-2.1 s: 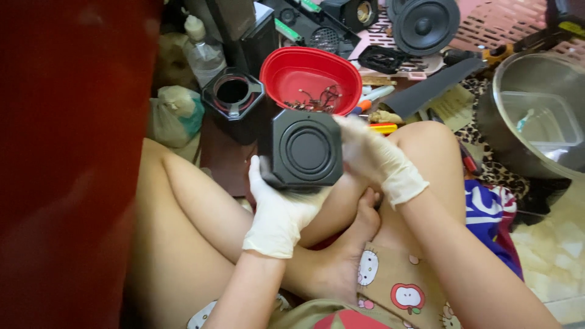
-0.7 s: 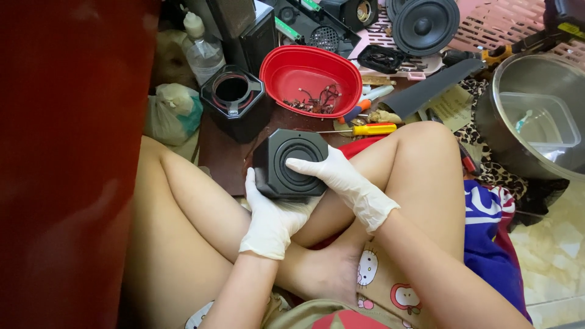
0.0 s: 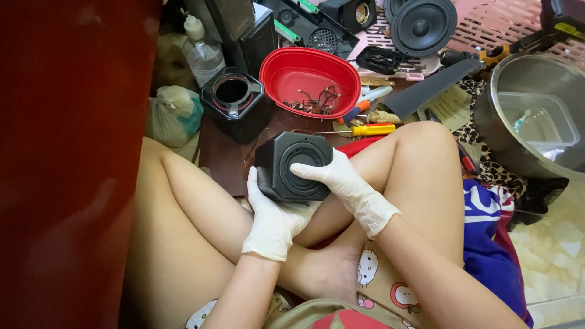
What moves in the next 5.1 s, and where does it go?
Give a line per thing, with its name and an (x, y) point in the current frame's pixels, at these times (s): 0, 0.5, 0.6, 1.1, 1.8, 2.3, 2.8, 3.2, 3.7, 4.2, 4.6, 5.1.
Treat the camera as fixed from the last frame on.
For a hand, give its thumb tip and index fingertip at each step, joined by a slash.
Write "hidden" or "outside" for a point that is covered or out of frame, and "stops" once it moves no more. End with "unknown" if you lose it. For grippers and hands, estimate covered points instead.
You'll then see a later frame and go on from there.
black speaker housing with ringed face: (293, 167) (298, 161) (305, 172) (311, 171) (287, 155) (289, 154) (290, 156) (290, 155) (288, 165) (296, 171) (302, 168) (298, 166)
round tan sandpaper disc: hidden hidden hidden hidden (359, 121) (358, 126) (348, 131) (356, 132) (347, 131) (307, 159) (302, 166) (306, 158)
left hand: (251, 165)/(277, 163) (264, 132)/(264, 137) (313, 160)/(286, 133) (326, 197)/(289, 129) (311, 171)/(256, 127) (311, 174)/(256, 128) (311, 174)/(257, 133) (315, 169)/(256, 131) (253, 143)/(275, 149) (256, 160)/(294, 159) (260, 154)/(291, 156) (258, 149)/(296, 151)
right hand: (291, 172)/(301, 148) (351, 126)/(328, 115) (353, 128)/(334, 125) (347, 110)/(326, 124) (352, 152)/(355, 148) (358, 133)/(360, 127) (353, 139)/(357, 131) (353, 133)/(353, 127) (353, 135)/(355, 121) (305, 158)/(319, 151) (294, 169)/(309, 159) (298, 157)/(317, 155)

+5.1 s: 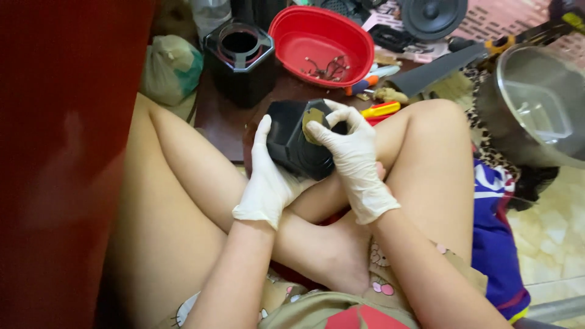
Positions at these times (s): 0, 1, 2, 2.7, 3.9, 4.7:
round tan sandpaper disc: (315, 125) (314, 133) (323, 131) (302, 145) (314, 139) (299, 141)
left hand: (260, 116)/(297, 124) (260, 110)/(294, 127) (253, 108)/(285, 122) (257, 108)/(296, 123) (253, 110)/(286, 125) (255, 114)/(287, 128)
right hand: (306, 125)/(325, 125) (304, 131)/(333, 122) (315, 130)/(339, 118) (288, 155)/(314, 105) (301, 140)/(315, 109) (288, 152)/(312, 106)

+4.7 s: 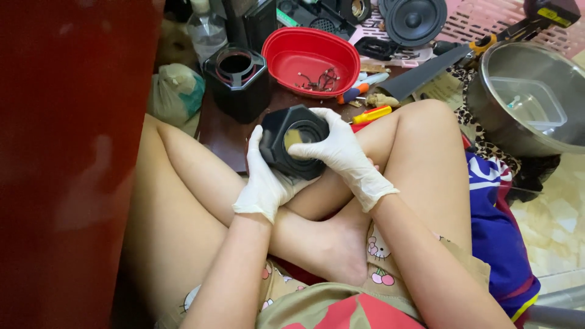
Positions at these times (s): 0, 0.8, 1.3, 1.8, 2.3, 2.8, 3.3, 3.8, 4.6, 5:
black speaker housing with ringed face: (293, 142) (294, 141) (297, 143) (295, 142) (307, 145) (308, 145) (312, 143) (309, 116) (301, 122) (293, 123)
round tan sandpaper disc: (295, 143) (307, 127) (308, 106) (303, 127) (316, 118) (330, 107) (348, 105) (334, 115) (314, 142) (307, 131)
left hand: (254, 122)/(284, 133) (253, 120)/(286, 131) (255, 117)/(276, 127) (259, 116)/(296, 131) (274, 107)/(298, 127) (276, 106)/(290, 124) (269, 81)/(295, 116) (337, 167)/(280, 141) (312, 167)/(293, 69) (307, 153)/(283, 78)
right hand: (287, 154)/(305, 112) (292, 128)/(302, 114) (301, 105)/(309, 114) (290, 130)/(307, 116) (313, 98)/(325, 109) (333, 108)/(330, 118) (357, 92)/(347, 99) (335, 101)/(335, 101) (304, 137)/(320, 85) (309, 121)/(306, 91)

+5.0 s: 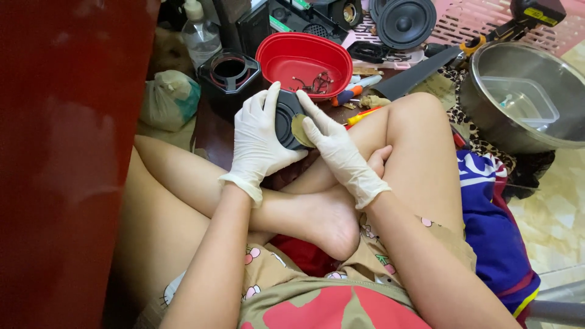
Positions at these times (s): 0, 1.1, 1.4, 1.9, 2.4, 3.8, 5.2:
black speaker housing with ringed face: (291, 123) (287, 121) (301, 125) (307, 128) (306, 130) (303, 147) (298, 157)
round tan sandpaper disc: (303, 130) (308, 124) (323, 113) (330, 107) (322, 106) (312, 120) (298, 159)
left hand: (304, 153)/(279, 81) (300, 156)/(277, 80) (311, 156)/(289, 86) (310, 158)/(302, 90) (312, 158)/(294, 90) (319, 165)/(292, 99) (295, 106)/(305, 115)
right hand: (304, 120)/(301, 92) (306, 116)/(312, 107) (326, 96)/(314, 106) (323, 89)/(328, 109) (310, 90)/(316, 108) (309, 110)/(310, 126) (303, 160)/(301, 154)

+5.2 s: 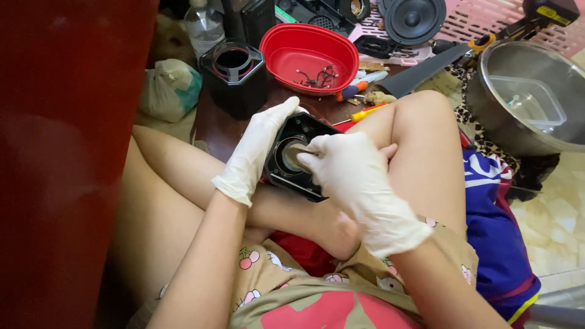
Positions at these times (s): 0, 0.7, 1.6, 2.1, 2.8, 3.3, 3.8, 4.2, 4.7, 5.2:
black speaker housing with ringed face: (300, 155) (303, 154) (292, 152) (292, 150) (291, 149) (291, 147) (288, 147) stops
round tan sandpaper disc: (300, 157) hidden (309, 141) (294, 161) (284, 185) (288, 185) (293, 184) (297, 183) (307, 171) (277, 171)
left hand: (298, 102)/(308, 112) (313, 99)/(310, 106) (282, 104)/(292, 109) (280, 104)/(287, 111) (279, 105)/(283, 114) (278, 103)/(280, 115) (276, 103)/(278, 116) (276, 103)/(278, 115) stops
right hand: (305, 158)/(303, 152) (281, 154)/(286, 151) (310, 152)/(313, 129) (291, 170)/(291, 165) (289, 191)/(278, 175) (263, 189)/(253, 166) (289, 181)/(270, 170) (304, 188)/(294, 176) (316, 174)/(300, 165) (283, 179)/(269, 159)

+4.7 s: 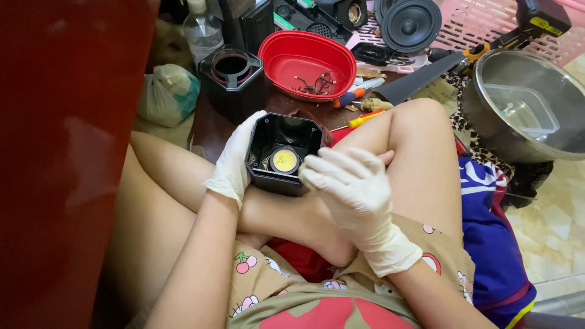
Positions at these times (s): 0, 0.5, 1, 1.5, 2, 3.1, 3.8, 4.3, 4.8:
black speaker housing with ringed face: (284, 154) (284, 153) (288, 152) (315, 156) (320, 158) (300, 120) (305, 147) (296, 145) (295, 144)
round tan sandpaper disc: (306, 177) (276, 177) hidden hidden hidden hidden hidden hidden hidden
left hand: (273, 109)/(276, 120) (272, 107)/(275, 119) (259, 109)/(275, 120) (276, 104)/(312, 122) (302, 110)/(321, 126) (274, 101)/(277, 96) (301, 104)/(286, 95) (288, 118)/(281, 108) (287, 115)/(283, 108)
right hand: (316, 180)/(300, 171) (282, 186)/(269, 166) (283, 163)/(281, 155) (308, 141)/(297, 159) (310, 127)/(291, 124) (271, 100)/(278, 131) (289, 179)/(291, 173) (293, 168)/(289, 165) (278, 181)/(284, 170)

